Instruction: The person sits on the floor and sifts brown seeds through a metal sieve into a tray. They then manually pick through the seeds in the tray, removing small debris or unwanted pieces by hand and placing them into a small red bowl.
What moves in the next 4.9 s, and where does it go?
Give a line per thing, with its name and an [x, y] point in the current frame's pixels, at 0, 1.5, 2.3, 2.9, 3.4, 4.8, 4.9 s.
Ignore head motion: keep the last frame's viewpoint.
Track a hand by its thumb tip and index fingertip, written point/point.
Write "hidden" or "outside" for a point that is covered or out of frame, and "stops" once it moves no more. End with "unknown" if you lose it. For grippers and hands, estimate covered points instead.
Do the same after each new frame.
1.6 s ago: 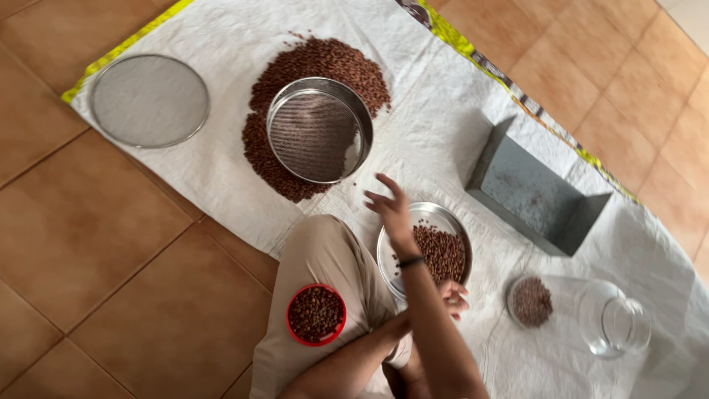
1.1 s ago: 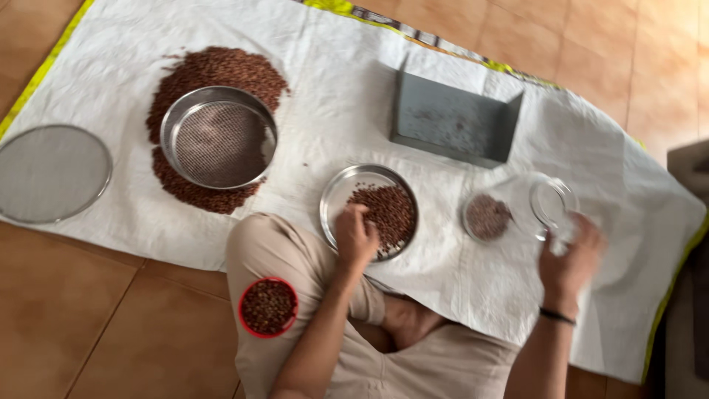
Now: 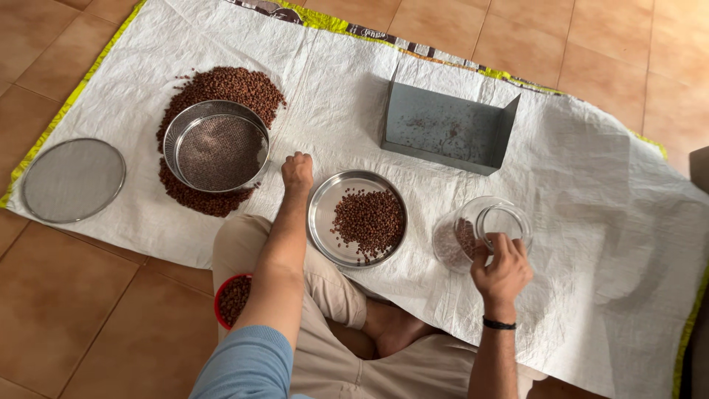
clear glass jar: [482, 235] [486, 239] [443, 234] [448, 243] [453, 259] hidden hidden
round steel tray of brown seeds: [357, 219] [357, 219] [359, 203] [370, 194] [369, 196] [459, 261] [455, 250]
left hand: [305, 170]/[305, 163] [250, 192]/[252, 186] [323, 191]/[316, 178] [331, 170]/[327, 169] [309, 176]/[310, 179] [420, 304]/[402, 278] [401, 292]/[402, 278]
right hand: [487, 244]/[484, 242] [487, 235]/[491, 234] [443, 247]/[448, 243] [446, 254]/[451, 252] [480, 261]/[476, 255] [546, 270]/[527, 246] [549, 272]/[527, 250]

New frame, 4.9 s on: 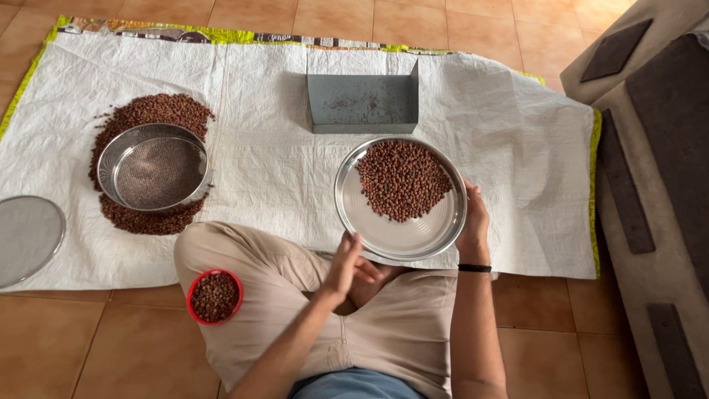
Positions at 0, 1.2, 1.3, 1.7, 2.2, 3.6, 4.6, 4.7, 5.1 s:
round steel tray of brown seeds: [400, 198] [371, 207] [368, 206] [360, 203] [358, 194] [351, 200] stops
left hand: [357, 238]/[358, 231] [337, 235]/[328, 217] [335, 235]/[329, 220] [283, 216]/[295, 203] [293, 197]/[295, 187] [309, 208]/[299, 187] [335, 217]/[332, 213] [343, 228]/[342, 216] [337, 225]/[340, 217]
right hand: [474, 189]/[455, 178] [412, 219]/[403, 215] [407, 219]/[398, 217] [444, 205]/[433, 189] [423, 197]/[433, 178] [356, 224]/[343, 217] [393, 210]/[385, 197] [378, 222]/[369, 201] [422, 228]/[413, 211]

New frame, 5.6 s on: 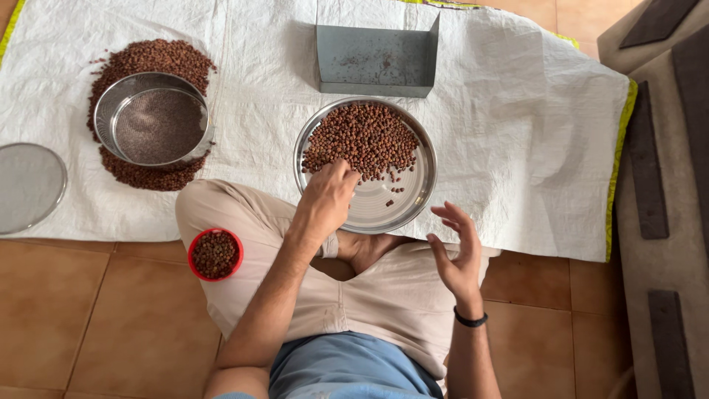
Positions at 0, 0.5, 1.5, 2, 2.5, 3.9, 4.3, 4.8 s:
left hand: [348, 191]/[353, 174] [338, 194]/[340, 184] [350, 179]/[350, 179] [339, 174]/[333, 179] [357, 197]/[357, 197] [345, 158]/[345, 162] [346, 157]/[345, 166] [335, 164]/[339, 167]
right hand: [430, 234]/[444, 204] [409, 192]/[396, 166] [394, 203]/[373, 181] [392, 201]/[372, 183] [390, 188]/[378, 165] [397, 167]/[395, 165] [381, 168]/[376, 166] [384, 170]/[381, 168]

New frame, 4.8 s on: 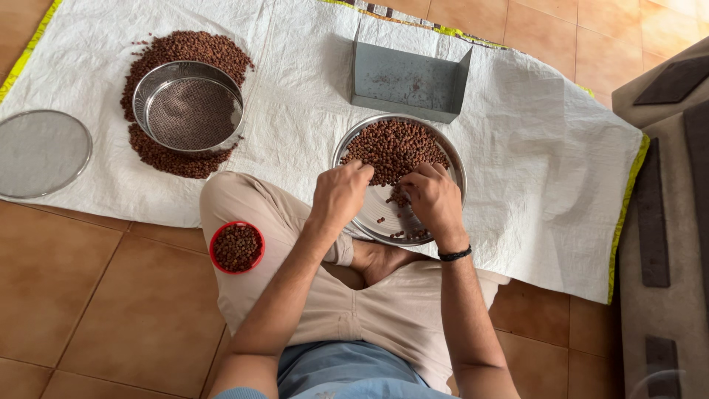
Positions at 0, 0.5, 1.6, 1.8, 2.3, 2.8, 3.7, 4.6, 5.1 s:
left hand: [357, 173]/[360, 177] [357, 176]/[362, 171] [357, 165]/[361, 174] [356, 166]/[358, 179] [379, 181]/[385, 174] [368, 181]/[369, 174] [375, 185]/[376, 184] [386, 248]/[389, 278] [387, 198]/[384, 191]
right hand: [407, 185]/[405, 183] [429, 173]/[428, 173] [413, 205]/[413, 201] [413, 205]/[414, 204] [429, 186]/[425, 189] [412, 188]/[412, 178] [454, 188]/[446, 190] [415, 259]/[397, 242] [451, 195]/[444, 170]

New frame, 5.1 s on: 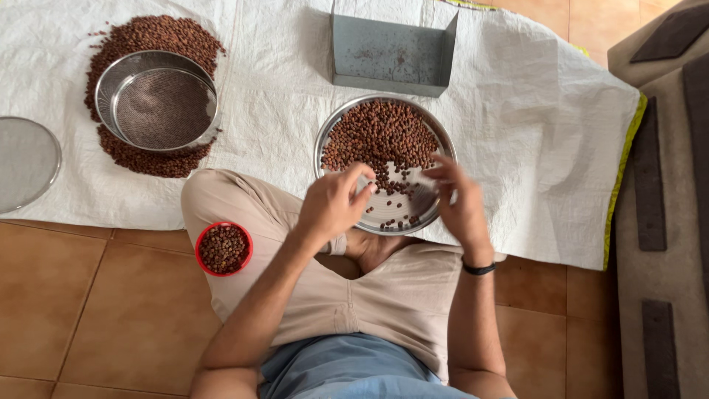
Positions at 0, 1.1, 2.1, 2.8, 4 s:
left hand: [373, 187]/[370, 179] [386, 155]/[390, 158] [386, 155]/[395, 153] [386, 159]/[388, 158] [390, 167]/[394, 173]
right hand: [440, 179]/[432, 154] [429, 174]/[431, 173] [421, 165]/[418, 162] [415, 176]/[412, 171] [444, 166]/[439, 162]

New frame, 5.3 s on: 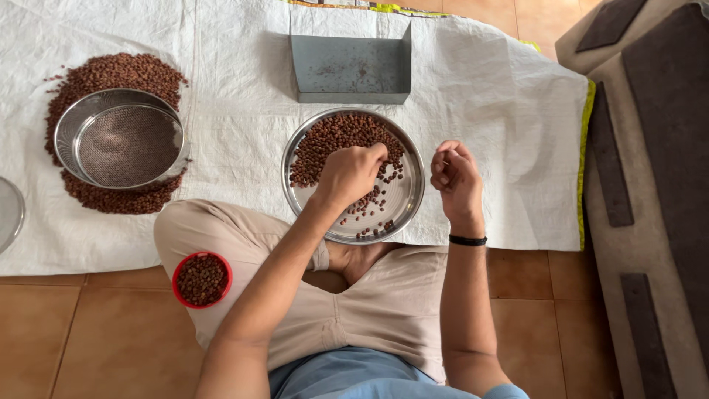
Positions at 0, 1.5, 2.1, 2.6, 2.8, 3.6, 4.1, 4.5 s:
left hand: [379, 157]/[379, 160] [285, 130]/[297, 143] [372, 160]/[367, 159] [363, 160]/[368, 162] [359, 161]/[363, 164] [363, 149]/[367, 153] [325, 259]/[335, 272] [326, 268]/[334, 293]
right hand: [452, 155]/[443, 152] [404, 160]/[401, 153] [391, 175]/[384, 169] [391, 177]/[389, 175] [392, 177]/[390, 173] [421, 159]/[409, 168] [325, 288]/[305, 276] [322, 307]/[306, 310]

